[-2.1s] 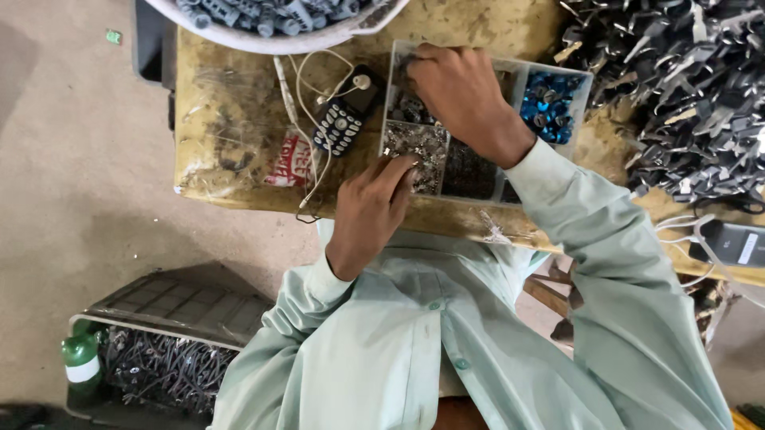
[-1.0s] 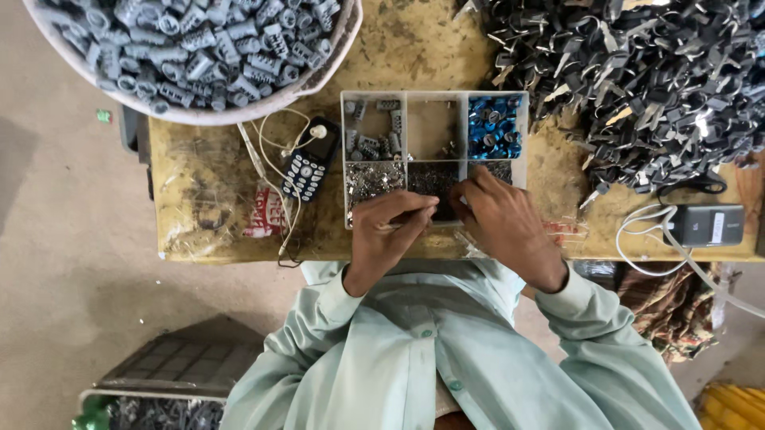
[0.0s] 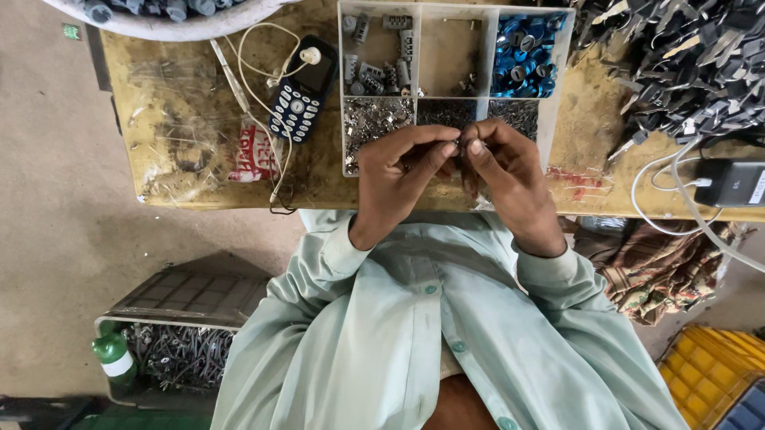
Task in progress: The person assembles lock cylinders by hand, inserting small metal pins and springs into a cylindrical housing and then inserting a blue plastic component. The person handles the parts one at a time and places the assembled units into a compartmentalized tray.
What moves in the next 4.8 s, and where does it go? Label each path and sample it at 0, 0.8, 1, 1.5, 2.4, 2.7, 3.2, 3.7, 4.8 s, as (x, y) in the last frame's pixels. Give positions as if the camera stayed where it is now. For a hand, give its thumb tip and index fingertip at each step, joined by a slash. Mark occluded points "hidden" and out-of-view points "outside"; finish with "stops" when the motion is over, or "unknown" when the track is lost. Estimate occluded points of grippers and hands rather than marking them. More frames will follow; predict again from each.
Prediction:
left hand: (449, 148)/(453, 133) (445, 153)/(449, 138) (440, 150)/(443, 134) (442, 146)/(447, 134) (454, 161)/(459, 144) (450, 159)/(453, 145) (468, 152)/(476, 142) (460, 154)/(466, 143) (441, 181)/(447, 175)
right hand: (474, 143)/(463, 144) (466, 145)/(459, 148) (467, 140)/(462, 133) (466, 149)/(469, 142) (461, 153)/(481, 133) (506, 146)/(510, 135) (492, 148)/(501, 140) (481, 158)/(485, 152) (390, 84)/(390, 56)

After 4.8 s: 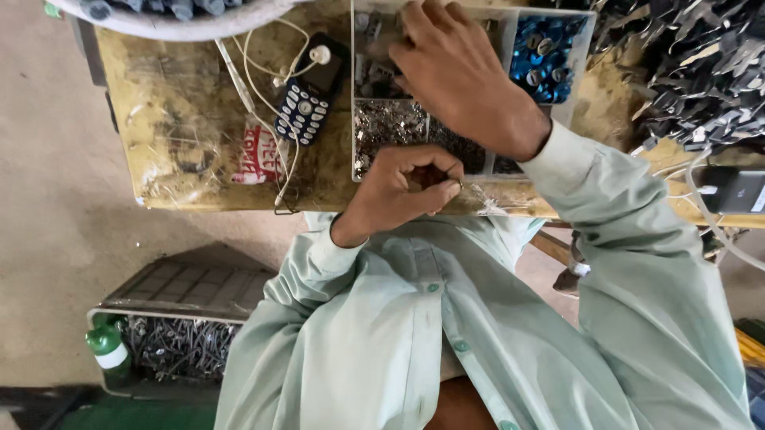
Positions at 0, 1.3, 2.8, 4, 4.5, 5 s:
grey lock cylinder housing: hidden (477, 146) (492, 169) (482, 162) (492, 168) (500, 207)
blue lock cap: hidden hidden hidden (491, 162) (500, 167) (505, 209)
left hand: (452, 186)/(458, 180) (470, 153)/(472, 142) (485, 177)/(505, 150) (487, 170)/(500, 147) (485, 176)/(503, 150) (502, 220)/(511, 191)
right hand: (403, 85)/(405, 56) (487, 166)/(477, 133) (497, 155)/(499, 143) (636, 41)/(635, 42) (537, 166)/(543, 146) (522, 197)/(524, 176)

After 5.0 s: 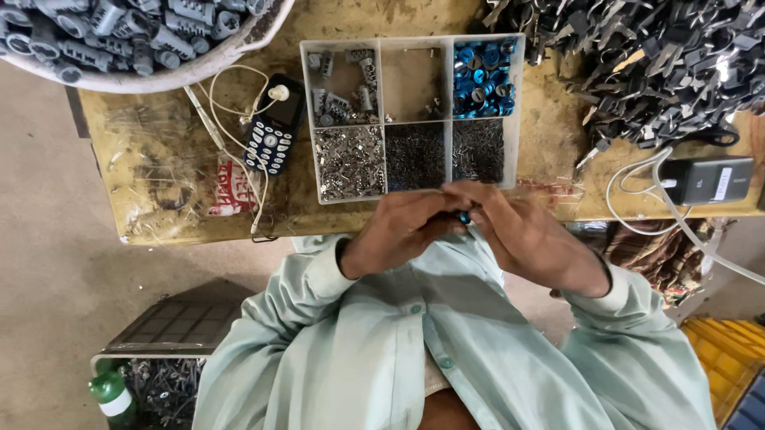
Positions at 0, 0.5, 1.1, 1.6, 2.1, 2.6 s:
grey lock cylinder housing: (458, 217) (491, 175) (533, 121) stops
blue lock cap: (464, 219) (496, 176) (535, 122) stops
left hand: (462, 230)/(463, 201) (381, 184)/(375, 165) (359, 181)/(340, 180) (412, 177)/(416, 168) (419, 168)/(420, 154) (411, 170)/(417, 158)
right hand: (476, 206)/(472, 185) (552, 148)/(575, 110) (422, 175)/(426, 162) (445, 164)/(439, 167) (441, 166)/(432, 168) (445, 162)/(440, 150)

